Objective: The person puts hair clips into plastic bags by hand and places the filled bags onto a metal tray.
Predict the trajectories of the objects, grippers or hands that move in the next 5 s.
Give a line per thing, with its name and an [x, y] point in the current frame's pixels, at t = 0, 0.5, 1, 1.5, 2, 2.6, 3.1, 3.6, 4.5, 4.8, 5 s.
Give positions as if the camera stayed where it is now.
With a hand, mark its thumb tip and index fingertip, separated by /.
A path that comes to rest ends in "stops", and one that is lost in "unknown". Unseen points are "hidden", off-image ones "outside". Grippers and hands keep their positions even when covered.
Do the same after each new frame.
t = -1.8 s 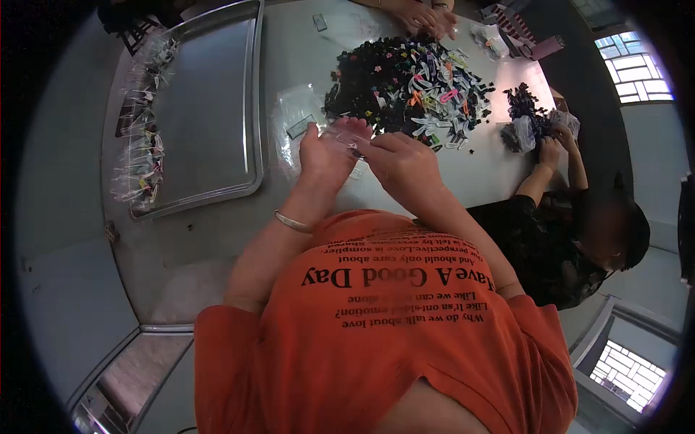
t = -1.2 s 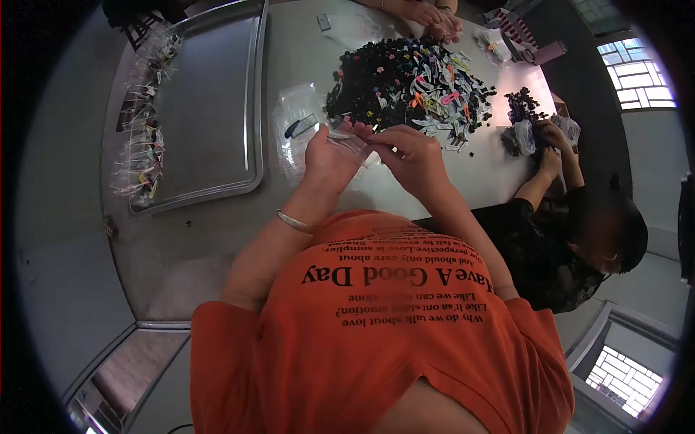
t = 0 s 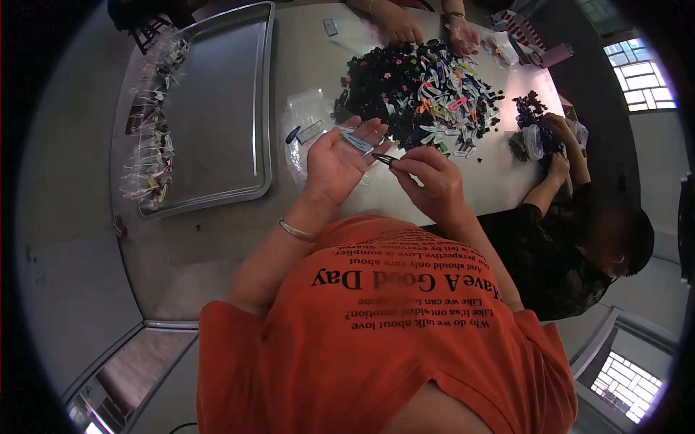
clear plastic bag: [356, 145] [361, 147] [338, 171] [325, 178] [342, 167] [358, 156] [358, 151] [357, 149] [346, 142] [341, 145] [317, 169]
light blue snap hair clip: [357, 142] [359, 140] [331, 161] [325, 175] [336, 160] [353, 148] [356, 147] hidden hidden hidden hidden
black snap hair clip: [386, 159] [366, 152] [329, 165] [324, 179] [336, 163] hidden hidden hidden hidden hidden hidden
small black claw clip with pink flower: hidden hidden hidden hidden [407, 151] [380, 171] [370, 149] hidden hidden hidden hidden
left hand: [339, 126]/[359, 118] [343, 129]/[368, 124] [313, 152]/[342, 150] [310, 169]/[334, 164] [321, 149]/[344, 149] [331, 133]/[361, 139] [339, 138]/[371, 137] [328, 136]/[360, 134] [321, 143]/[344, 136] [330, 176]/[320, 129] [319, 170]/[321, 155]
right hand: [399, 169]/[400, 164] [388, 161]/[389, 150] [453, 173]/[456, 167] [402, 162]/[419, 144] [404, 156]/[408, 146] [384, 181]/[377, 165] [372, 162]/[373, 140] [381, 153]/[379, 132] [369, 125]/[363, 104] [350, 139]/[337, 119] [327, 148]/[316, 128]

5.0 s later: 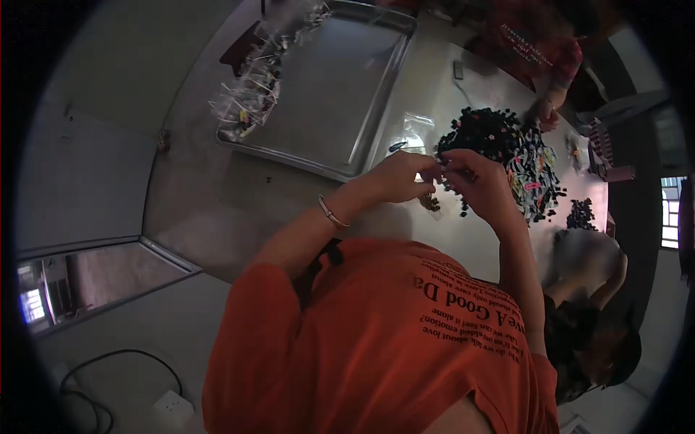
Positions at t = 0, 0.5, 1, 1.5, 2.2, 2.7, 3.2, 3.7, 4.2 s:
clear plastic bag: [430, 187] [267, 115] [240, 113] hidden hidden hidden hidden hidden hidden
clear plastic bag: hidden hidden hidden hidden hidden [414, 132] [444, 154] [462, 186] [465, 183]
left hand: [430, 188]/[436, 177] [276, 109]/[269, 113] [237, 116]/[221, 107] [269, 97]/[266, 82] [415, 133]/[416, 127] [419, 131]/[418, 129] [439, 143]/[434, 138] [451, 178]/[453, 179] [452, 184]/[446, 190]
right hand: [449, 175]/[448, 155] [475, 231]/[478, 222] [464, 229]/[467, 220] [449, 242]/[453, 233] [427, 183]/[431, 167] [419, 189]/[425, 168] [454, 171]/[450, 167] [466, 184]/[459, 187] [472, 201]/[480, 182]

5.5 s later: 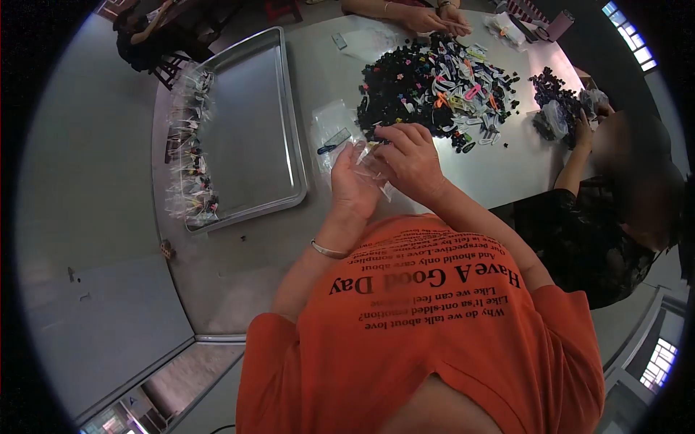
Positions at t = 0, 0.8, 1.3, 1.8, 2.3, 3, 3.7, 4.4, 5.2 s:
clear plastic bag: [370, 165] [364, 166] [367, 172] [379, 172] [383, 168] [392, 169] [405, 153] [406, 143] [413, 132]
gray-green snap hair clips: hidden hidden hidden hidden hidden hidden [477, 140] [438, 165] [425, 141]
left hand: [350, 145]/[368, 139] [346, 151]/[369, 143] [349, 149]/[364, 153] [356, 144]/[377, 145] [360, 144]/[382, 146] [372, 140]/[393, 143] [389, 123]/[408, 130] [376, 121]/[407, 123] [407, 130]/[423, 119]
right hand: [381, 162]/[382, 151] [379, 168]/[377, 159] [417, 171]/[420, 148] [468, 155]/[473, 147] [485, 137]/[498, 137] [490, 135]/[489, 134] [479, 151]/[474, 148] [453, 173]/[446, 165] [440, 148]/[440, 132]

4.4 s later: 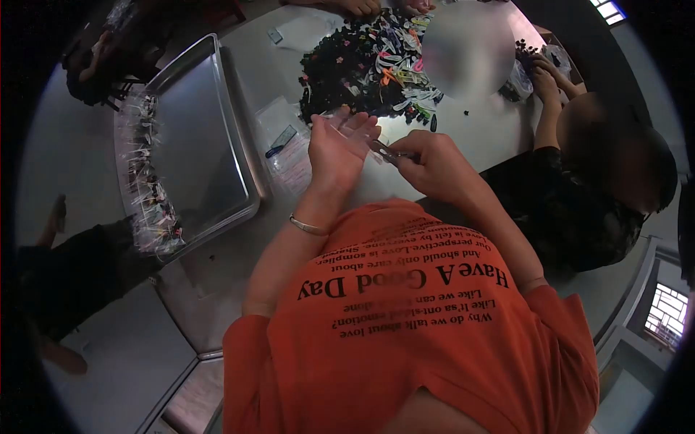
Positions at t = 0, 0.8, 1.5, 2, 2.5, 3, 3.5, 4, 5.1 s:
clear plastic bag: [350, 132] [351, 120] [356, 123] [342, 138] [314, 176] [313, 169] [314, 157] stops
gray-green snap hair clips: [384, 152] [364, 129] [366, 125] [340, 143] [312, 176] [312, 170] [312, 159] [315, 157] [309, 154]
left hand: [313, 114]/[347, 110] [344, 119]/[360, 104] [359, 128]/[375, 115] [318, 125]/[342, 116] [293, 163]/[311, 160] [293, 158]/[312, 155] [290, 147]/[314, 141] [295, 148]/[317, 139] [297, 153]/[319, 140]
right hand: [403, 158]/[395, 150] [383, 133]/[380, 114] [384, 127]/[387, 111] [358, 159]/[361, 136] [394, 157]/[400, 138] [357, 140]/[363, 120] [368, 135]/[367, 121] [366, 141]/[368, 131] [330, 157]/[320, 146]

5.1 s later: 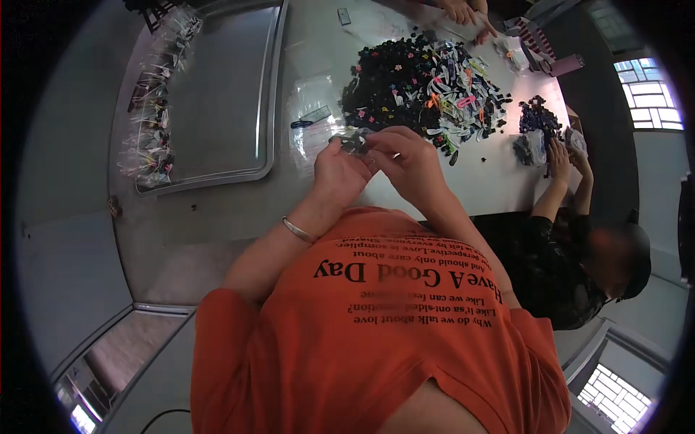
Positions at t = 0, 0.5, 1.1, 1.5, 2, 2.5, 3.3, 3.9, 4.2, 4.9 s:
clear plastic bag: [354, 144] [365, 143] [354, 136] [335, 141] [324, 152] [334, 153] [341, 136] [240, 143] [169, 108] [155, 80]
gray-green snap hair clips: [352, 141] [361, 132] [346, 130] [329, 133] [318, 147] [329, 146] hidden hidden hidden hidden
left hand: [336, 135]/[363, 132] [353, 140]/[371, 133] [352, 146]/[361, 130] [336, 146]/[343, 133] [322, 159]/[332, 150] [329, 156]/[341, 148] [311, 159]/[313, 148] [242, 132]/[236, 134] [164, 93]/[168, 97] [147, 84]/[137, 77]
right hand: [376, 152]/[372, 138] [393, 143]/[393, 138] [388, 144]/[396, 127] [392, 141]/[392, 134] [399, 148]/[404, 142] [357, 159]/[357, 151] [353, 137]/[344, 115] [328, 143]/[322, 117] [385, 165]/[385, 151] [396, 192]/[398, 182]

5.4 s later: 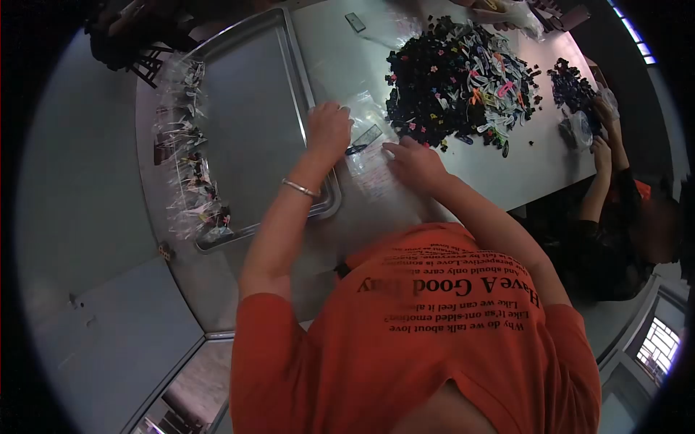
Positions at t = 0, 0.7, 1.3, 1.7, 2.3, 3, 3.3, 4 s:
clear plastic bag: hidden [365, 109] [370, 109] [393, 134] [406, 160] [419, 168] [425, 175] [410, 195]
left hand: [352, 123]/[349, 117] [349, 109]/[344, 111] [359, 102]/[356, 101] [375, 124]/[364, 120] [418, 169]/[405, 160] [418, 180]/[413, 180] [424, 185]/[422, 182] [400, 182]/[416, 169]
right hand: [395, 163]/[390, 148] [403, 160]/[407, 137] [408, 161]/[413, 139] [416, 136]/[402, 139] [417, 156]/[419, 159] [436, 170]/[437, 152] [430, 168]/[432, 166] [416, 189]/[420, 180]

